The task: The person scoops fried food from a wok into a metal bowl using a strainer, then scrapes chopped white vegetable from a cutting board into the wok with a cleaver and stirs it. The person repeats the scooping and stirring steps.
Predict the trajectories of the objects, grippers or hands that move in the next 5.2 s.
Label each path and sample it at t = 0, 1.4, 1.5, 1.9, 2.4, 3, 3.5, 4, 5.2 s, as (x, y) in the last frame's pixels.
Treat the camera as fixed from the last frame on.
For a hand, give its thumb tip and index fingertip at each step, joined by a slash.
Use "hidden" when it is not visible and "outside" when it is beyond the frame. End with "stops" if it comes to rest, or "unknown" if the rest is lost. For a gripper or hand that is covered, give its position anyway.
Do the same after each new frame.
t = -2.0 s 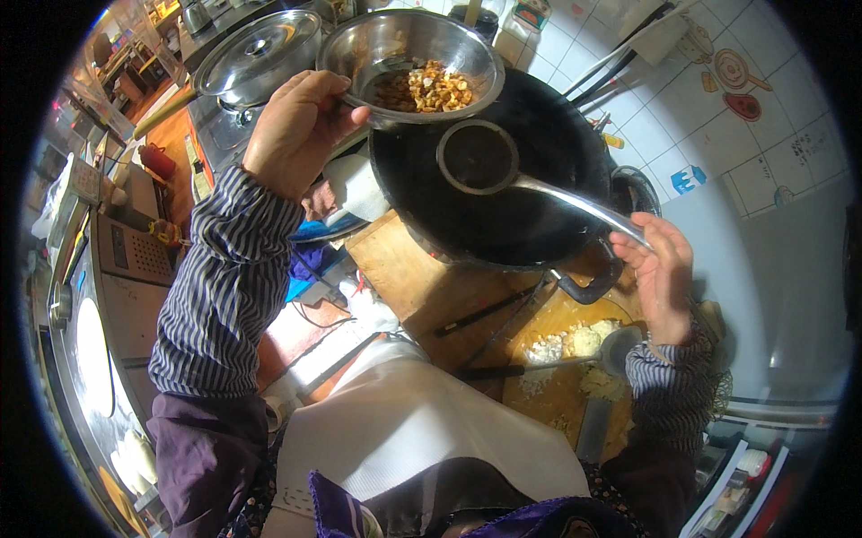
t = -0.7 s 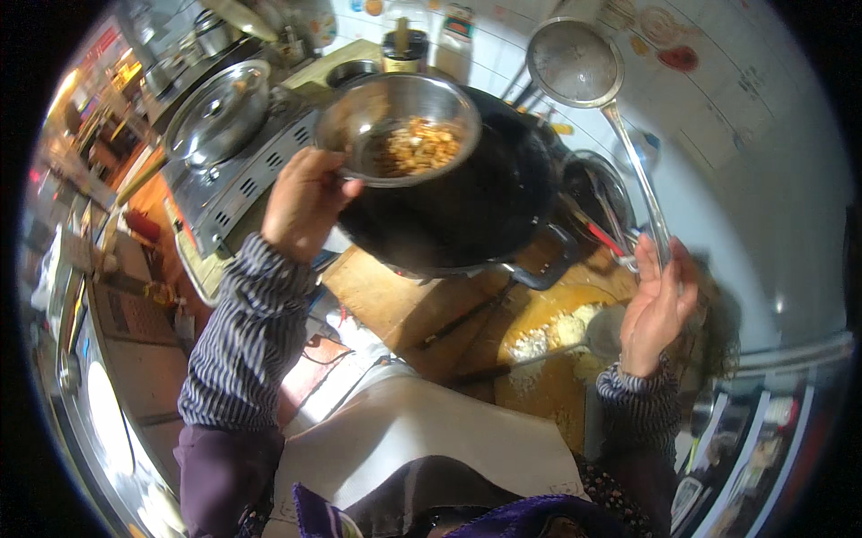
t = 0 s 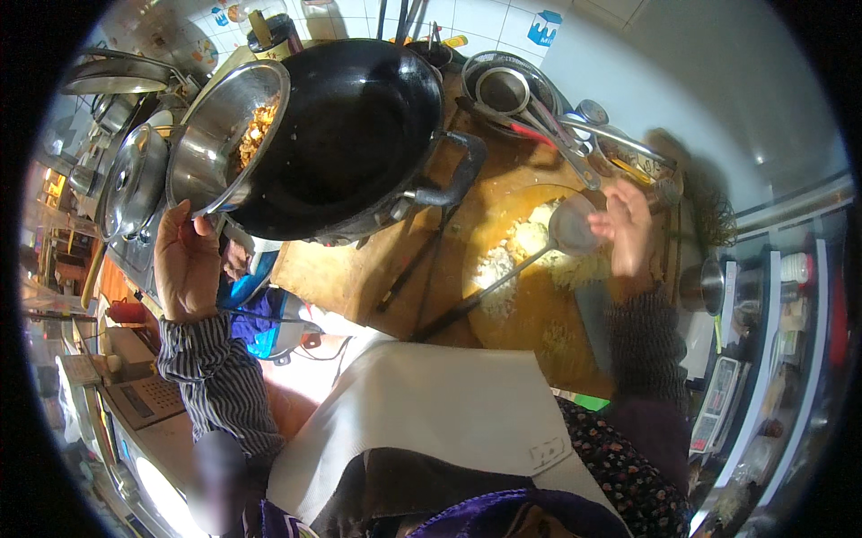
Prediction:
steel bowl of fried food: (229, 137) (217, 139) (221, 137) (231, 132) (212, 139) (189, 141) (191, 149) (179, 152) (249, 124)
metal spatula with black handle: (572, 226) (580, 218) (578, 219) (597, 220) (622, 158) (368, 108) (337, 131) (315, 114) (266, 68)
left hand: (178, 205)/(179, 205) (171, 201)/(174, 203) (174, 197)/(178, 201) (181, 190)/(185, 196) (170, 195)/(171, 197) (155, 185)/(154, 191) (155, 194)/(157, 196) (147, 191)/(147, 199) (208, 132)/(214, 132)
right hand: (608, 199)/(609, 185) (614, 389)/(601, 339) (621, 395)/(603, 347) (596, 385)/(599, 346) (615, 362)/(619, 336) (562, 103)/(540, 76) (498, 95)/(488, 86) (491, 108)/(480, 97) (519, 31)/outside

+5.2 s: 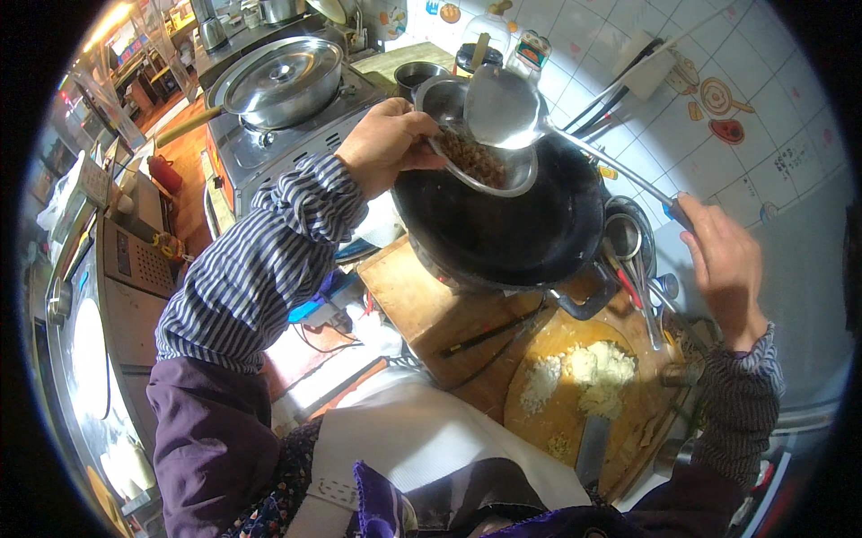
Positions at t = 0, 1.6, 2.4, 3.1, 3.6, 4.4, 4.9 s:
steel bowl of fried food: (471, 145) (426, 112) (459, 120) (441, 113) (445, 120) (459, 132) (462, 124)
metal spatula with black handle: (506, 109) (533, 128) (521, 79) (510, 205) (493, 190) (488, 198) (488, 198)
left hand: (436, 120)/(433, 122) (385, 90)/(387, 96) (417, 99)/(414, 101) (395, 91)/(394, 99) (384, 94)/(387, 102) (388, 114)/(386, 123) (398, 89)/(398, 101)
right hand: (692, 235)/(691, 199) (683, 246)/(674, 224) (697, 244)/(694, 209) (648, 263)/(643, 252) (630, 273)/(628, 254) (466, 301)/(451, 273) (547, 318)/(539, 298)

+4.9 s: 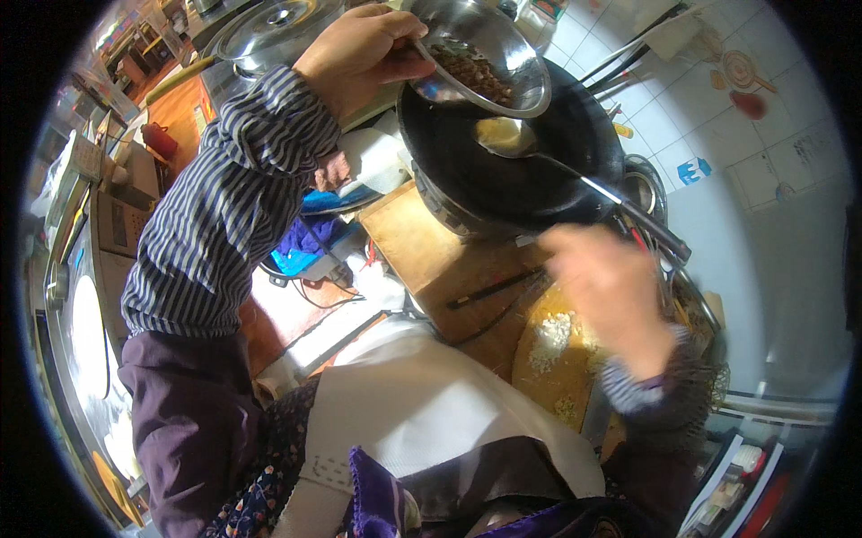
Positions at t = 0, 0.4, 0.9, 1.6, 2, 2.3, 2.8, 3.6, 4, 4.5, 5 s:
steel bowl of fried food: (478, 59) (468, 50) (454, 48) (462, 60) (485, 79) (477, 74) (458, 48) (438, 48) (436, 56) (475, 74) (459, 60)
metal spatula with black handle: (506, 137) (504, 133) (510, 121) (562, 66) (538, 51) (531, 53) (567, 158) (514, 114) (547, 62) (527, 39) (568, 61)
left hand: (409, 21)/(408, 34) (417, 16)/(418, 27) (395, 18)/(398, 31) (421, 28)/(421, 39) (448, 42)/(445, 47) (437, 45)/(434, 48) (398, 25)/(398, 35) (378, 28)/(380, 37) (387, 30)/(386, 40) (432, 40)/(429, 45) (408, 36)/(407, 42)
right hand: (566, 270)/(558, 248) (638, 225)/(634, 201) (639, 214)/(631, 197) (726, 202)/(714, 178) (728, 202)/(723, 164) (727, 221)/(723, 183) (703, 228)/(694, 212) (652, 208)/(641, 196) (712, 189)/(701, 174) (724, 192)/(718, 159) (725, 223)/(716, 203)

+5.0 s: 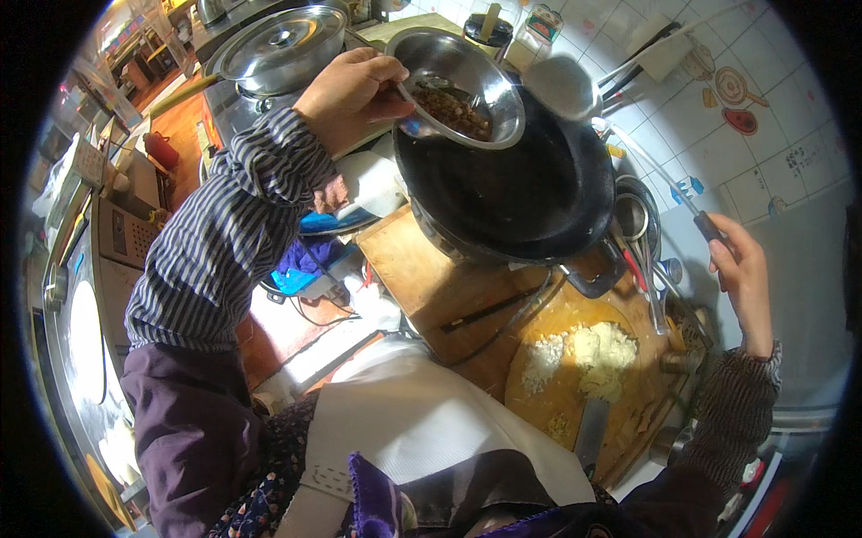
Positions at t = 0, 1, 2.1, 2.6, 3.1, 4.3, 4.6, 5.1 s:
steel bowl of fried food: (454, 89) (430, 82) (451, 94) (433, 82) (424, 80) (457, 101) (448, 93) (428, 81)
metal spatula with black handle: (560, 87) (517, 129) (541, 63) (550, 191) (483, 151) (515, 66) (513, 62) (561, 170)
left hand: (405, 65)/(404, 71) (376, 60)/(378, 69) (400, 75)/(398, 79) (375, 66)/(378, 72) (366, 61)/(368, 71) (406, 73)/(402, 79) (402, 71)/(398, 76) (369, 65)/(372, 73)
right hand: (714, 243)/(705, 224) (651, 222)/(641, 212) (721, 238)/(717, 211) (698, 245)/(692, 237) (625, 219)/(628, 224) (710, 209)/(713, 201) (714, 220)/(720, 200) (707, 241)/(710, 243)

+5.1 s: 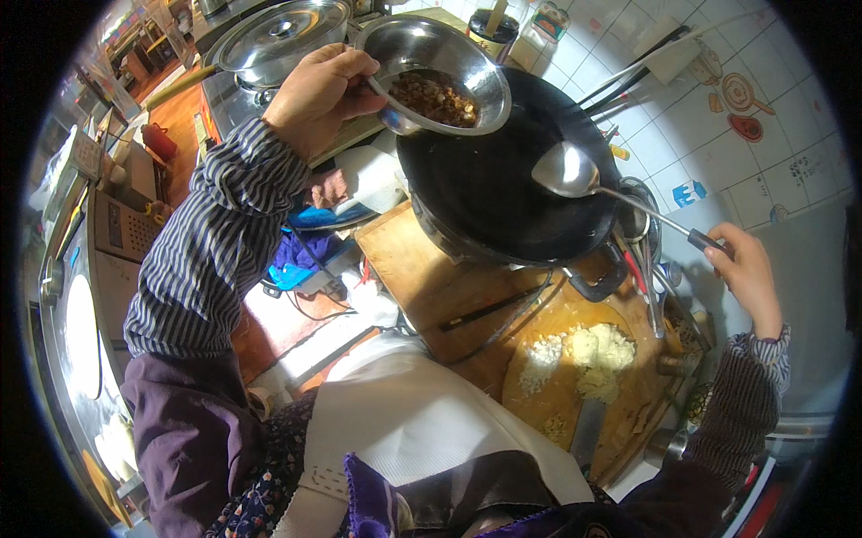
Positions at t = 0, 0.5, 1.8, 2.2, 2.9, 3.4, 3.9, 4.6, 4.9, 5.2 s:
steel bowl of fried food: (434, 75) (430, 75) (478, 95) (478, 102) (440, 78) (433, 73) (425, 72) (440, 75) (438, 81) (465, 93)
metal spatula with black handle: (566, 171) (507, 158) (528, 61) (515, 57) (557, 190) (487, 148) (525, 111) (548, 116) (560, 100) (534, 84)
left hand: (372, 58)/(375, 66) (365, 59)/(368, 66) (429, 66)/(425, 72) (430, 67)/(424, 73) (377, 60)/(379, 65) (370, 57)/(374, 64) (361, 56)/(365, 62) (383, 52)/(384, 60) (383, 60)/(385, 67) (413, 66)/(413, 74)
right hand: (711, 248)/(713, 250) (650, 230)/(655, 233) (705, 219)/(707, 220) (703, 229)/(713, 214) (700, 247)/(710, 248) (626, 225)/(633, 229) (669, 221)/(671, 221) (698, 236)/(699, 239) (713, 231)/(713, 234) (707, 232)/(709, 232)

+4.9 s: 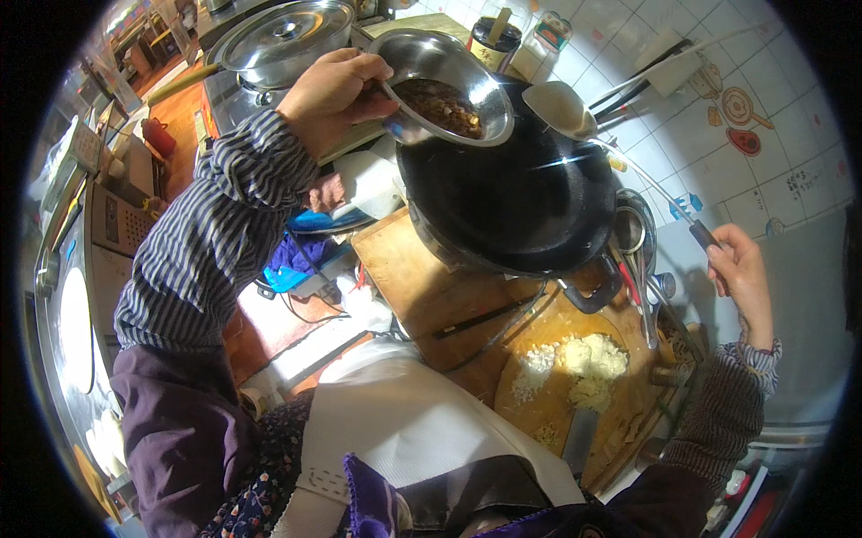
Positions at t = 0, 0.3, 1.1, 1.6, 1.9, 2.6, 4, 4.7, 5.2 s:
steel bowl of fried food: (440, 89) (466, 102) (450, 93) (444, 88) (436, 85) (449, 104) (441, 93) (417, 82) (458, 103)
metal spatula with black handle: (560, 110) (536, 94) (568, 155) (509, 172) (511, 142) (543, 88) (510, 169) (513, 113) (545, 87)
left hand: (386, 65)/(387, 73) (415, 73)/(416, 80) (388, 67)/(392, 74) (377, 59)/(380, 70) (365, 56)/(370, 67) (394, 73)/(392, 81) (376, 67)/(379, 75) (347, 57)/(355, 67) (403, 72)/(400, 79)
right hand: (709, 244)/(709, 247) (703, 245)/(704, 245) (701, 271)/(701, 277) (645, 250)/(651, 253) (634, 240)/(636, 244) (708, 238)/(709, 239) (647, 242)/(655, 245) (645, 222)/(651, 228) (710, 237)/(714, 243)

